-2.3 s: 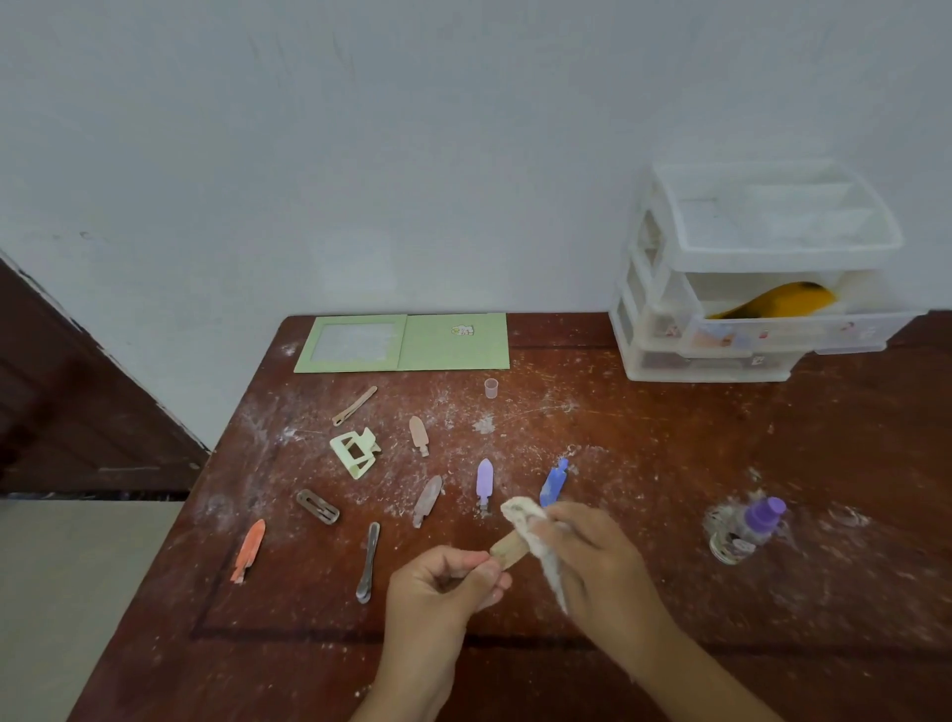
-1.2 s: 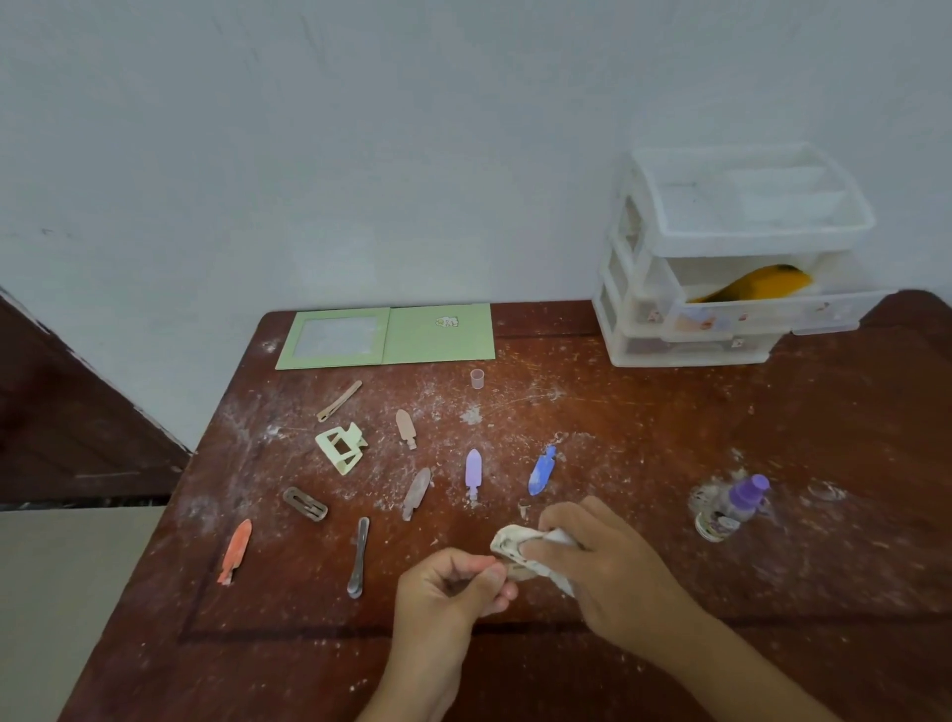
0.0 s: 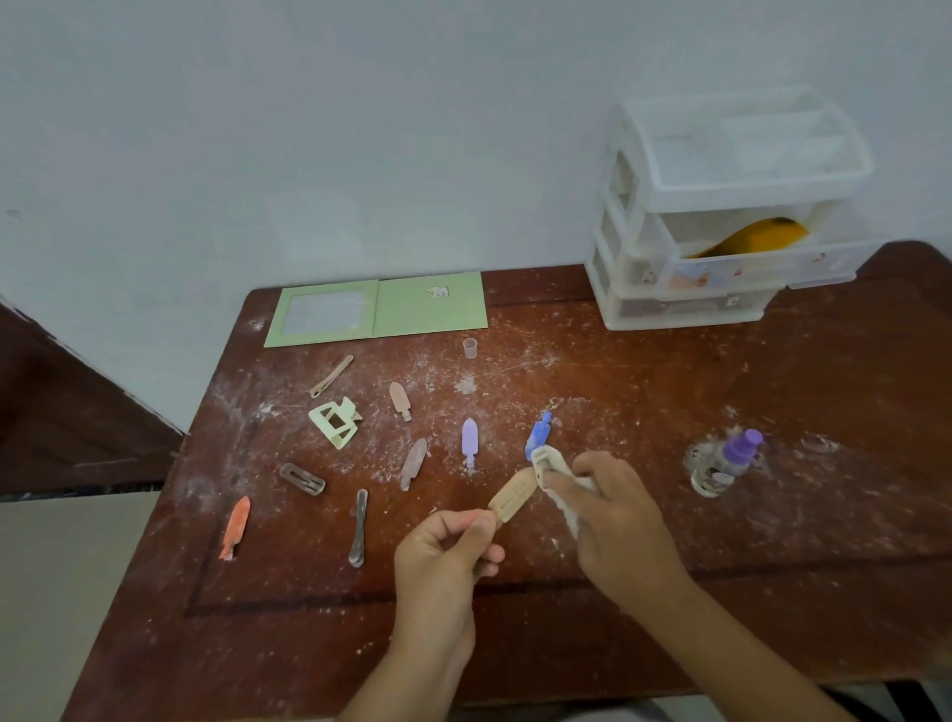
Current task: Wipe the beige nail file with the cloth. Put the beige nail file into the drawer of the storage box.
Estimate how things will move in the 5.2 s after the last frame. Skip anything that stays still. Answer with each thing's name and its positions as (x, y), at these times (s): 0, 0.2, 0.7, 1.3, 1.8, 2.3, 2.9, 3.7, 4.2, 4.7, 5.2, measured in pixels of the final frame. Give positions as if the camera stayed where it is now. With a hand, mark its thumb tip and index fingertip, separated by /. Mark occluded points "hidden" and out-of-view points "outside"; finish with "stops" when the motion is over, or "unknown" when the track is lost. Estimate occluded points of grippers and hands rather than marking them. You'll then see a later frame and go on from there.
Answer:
beige nail file: (513, 494) (508, 499) (517, 532) (530, 526) (512, 496) (480, 507) (513, 457) (552, 397) (766, 219) hidden hidden
white cloth: (558, 482) (544, 497) (565, 545) (601, 505) (556, 545) (609, 554) (551, 559) (610, 506) stops
left hand: (489, 513)/(498, 518) (490, 518)/(499, 524) (487, 535)/(491, 546) (503, 547)/(509, 558) (536, 511)/(523, 499) (469, 490)/(485, 511) (529, 548)/(527, 581) (554, 379)/(554, 368) (770, 217)/(764, 227) (677, 236)/(676, 223) (419, 568)/(413, 564)
right hand: (571, 494)/(540, 466) (545, 498)/(518, 487) (562, 527)/(513, 501) (596, 461)/(589, 449) (545, 499)/(539, 490) (584, 518)/(575, 514) (519, 522)/(487, 505) (634, 390)/(628, 371) (777, 256)/(768, 274) (725, 266)/(734, 259) (553, 491)/(553, 485)

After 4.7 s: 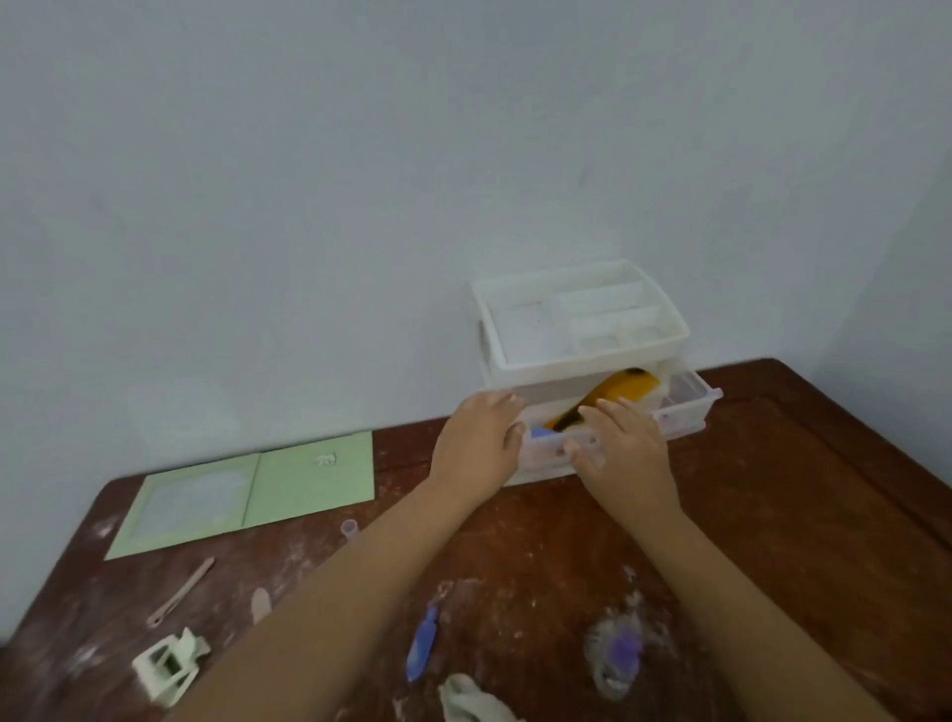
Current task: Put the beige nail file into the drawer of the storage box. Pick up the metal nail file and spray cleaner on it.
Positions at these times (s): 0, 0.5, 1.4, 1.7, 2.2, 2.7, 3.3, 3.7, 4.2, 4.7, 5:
clear spray bottle with purple top: (619, 661) (619, 661) (494, 677) outside outside outside outside outside outside outside outside
left hand: (518, 416)/(521, 398) outside outside outside outside outside outside outside outside outside outside
right hand: (570, 440)/(584, 425) outside (456, 698)/(461, 679) outside/(358, 667) outside outside/(335, 713) outside outside outside outside outside

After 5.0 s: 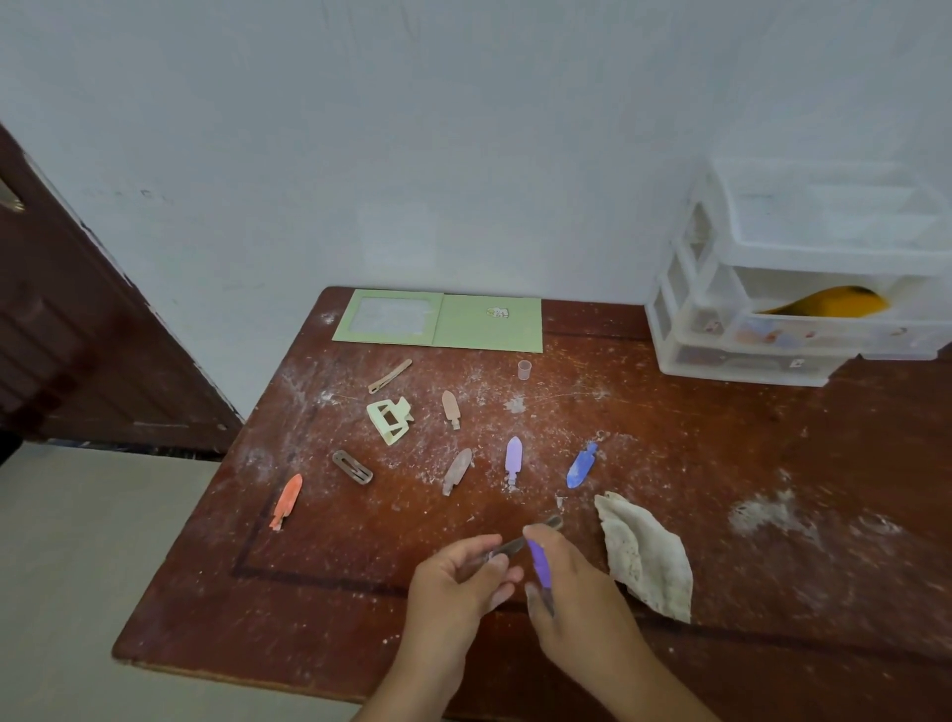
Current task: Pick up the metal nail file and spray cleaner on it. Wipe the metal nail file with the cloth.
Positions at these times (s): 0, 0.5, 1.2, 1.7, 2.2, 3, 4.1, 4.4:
white cloth: (646, 555) (646, 555) (646, 555) (646, 555) (646, 555) (646, 555) (562, 501) (590, 495)
metal nail file: (510, 548) (500, 558) (510, 547) (521, 544) (514, 546) (507, 537) (530, 528) (536, 525)
clear spray bottle with purple top: (544, 581) (545, 580) (598, 546) (605, 546) (574, 556) (794, 558) stops
left hand: (504, 556)/(508, 541) (501, 573)/(503, 548) (505, 570)/(504, 552) (511, 569)/(511, 550) (510, 565)/(510, 548) (494, 568)/(496, 553) (527, 531)/(551, 539) (520, 538)/(536, 542)
right hand: (516, 568)/(513, 505) (518, 567)/(511, 507) (564, 529)/(573, 469) (569, 532)/(577, 468) (544, 539)/(543, 485) (754, 539)/(838, 516) (568, 519)/(544, 498) (589, 501)/(566, 480)

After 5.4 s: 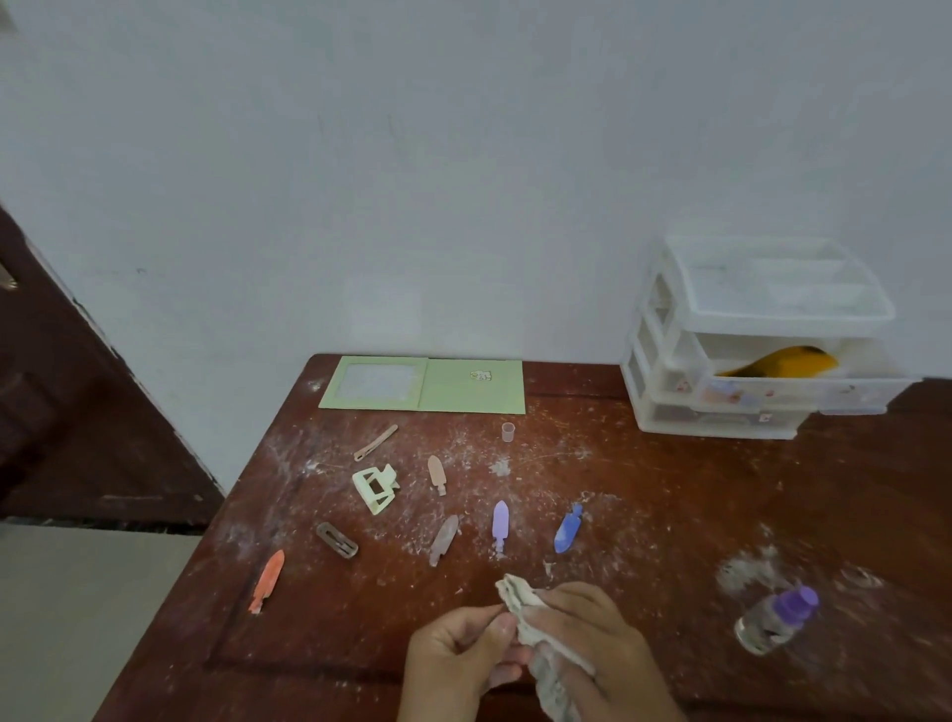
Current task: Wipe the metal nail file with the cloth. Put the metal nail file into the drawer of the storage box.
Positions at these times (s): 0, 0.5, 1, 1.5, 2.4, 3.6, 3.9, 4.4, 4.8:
white cloth: (538, 640) (613, 667) (598, 665) (576, 629) (584, 643) (588, 625) (619, 651) (614, 585) (654, 609)
metal nail file: (530, 614) (534, 625) (541, 616) (522, 634) (529, 587) (562, 593) (570, 614) (550, 575) (640, 427)
left hand: (512, 620)/(533, 622) (502, 646)/(515, 641) (505, 648)/(529, 635) (512, 652)/(520, 649) (507, 597)/(500, 558) (546, 605)/(557, 660) (572, 623)/(566, 658) (543, 594)/(566, 607) (628, 437)/(640, 459)
right hand: (543, 622)/(509, 605) (594, 616)/(578, 608) (567, 606)/(579, 590) (571, 601)/(552, 590) (572, 615)/(567, 593) (590, 566)/(589, 549) (580, 599)/(568, 573) (607, 581)/(600, 549) (723, 446)/(721, 437)

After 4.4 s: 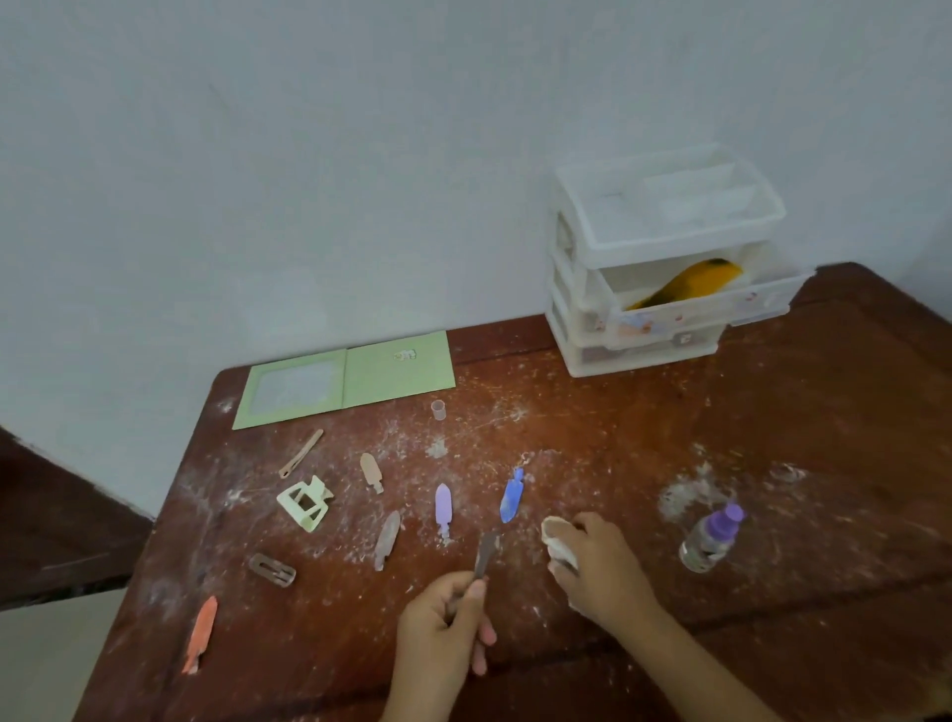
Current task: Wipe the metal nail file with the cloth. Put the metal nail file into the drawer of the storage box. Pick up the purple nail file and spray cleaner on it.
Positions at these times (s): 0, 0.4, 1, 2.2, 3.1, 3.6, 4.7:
white cloth: (559, 545) (600, 560) stops
metal nail file: (482, 561) (546, 388) hidden hidden hidden hidden hidden
clear spray bottle with purple top: (711, 539) (711, 539) hidden (684, 545) (504, 630) (464, 626) (403, 636)
purple nail file: (443, 508) (443, 508) (443, 508) (443, 508) (421, 616) (352, 665) (350, 662)
left hand: (478, 583)/(500, 591) (537, 401)/(550, 422) (692, 285)/(681, 312) (440, 597)/(421, 552) (400, 619)/(394, 592) (345, 686)/(344, 700) (335, 694)/(334, 683)
right hand: (549, 545)/(540, 513) (631, 389)/(631, 378) (708, 321)/(720, 316) (670, 548)/(684, 528) (491, 596)/(512, 527) (441, 633)/(461, 562) (401, 639)/(384, 573)

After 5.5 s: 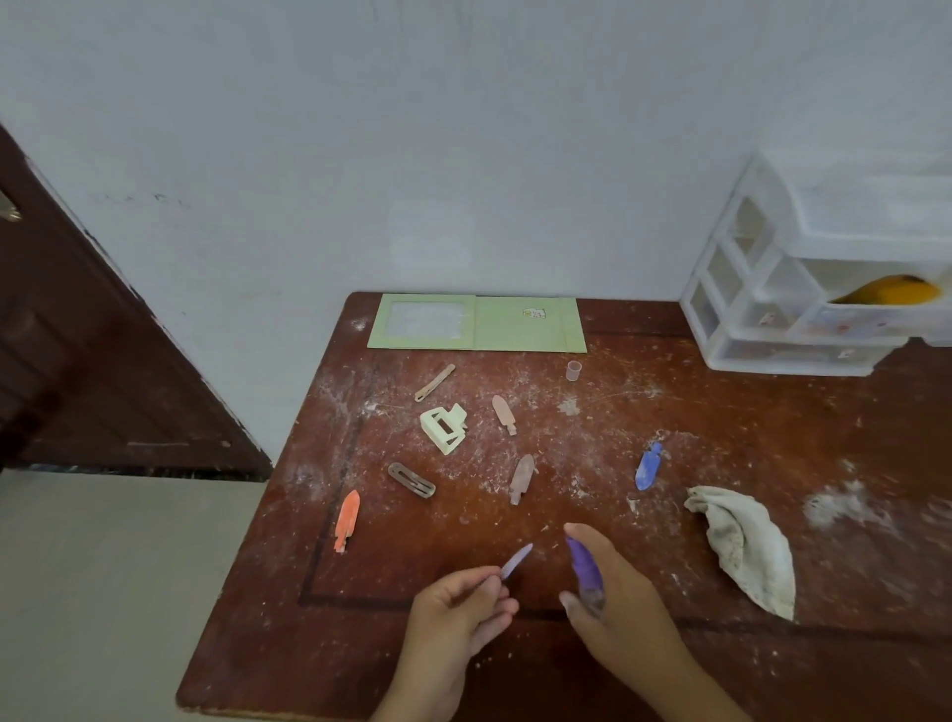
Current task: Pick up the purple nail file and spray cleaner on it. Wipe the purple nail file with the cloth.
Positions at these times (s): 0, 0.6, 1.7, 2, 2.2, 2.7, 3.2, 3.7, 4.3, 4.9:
white cloth: (748, 546) (748, 546) (748, 546) (748, 546) (748, 546) (692, 553) (669, 579) (690, 575) (709, 561) (711, 572)
clear spray bottle with purple top: (589, 582) (633, 580) (946, 529) (949, 549) stops
purple nail file: (515, 561) (593, 556) (638, 515) (663, 526) (663, 532) (646, 534) (668, 522) (662, 529) (655, 538) (671, 552)
left hand: (495, 579)/(506, 576) (568, 568)/(579, 561) (642, 550)/(658, 553) (656, 551)/(668, 552) (651, 554)/(665, 556) (622, 534)/(656, 545) (619, 544)/(661, 578) (634, 545)/(674, 581) (625, 549)/(635, 523) (640, 561)/(669, 558)
right hand: (555, 585)/(559, 516) (625, 591)/(600, 521) (909, 520)/outside (912, 525)/outside (865, 514)/(864, 499) (665, 531)/(643, 483) (676, 550)/(640, 543) (705, 536)/(660, 526) (701, 525)/(673, 494) (716, 539)/(671, 518)

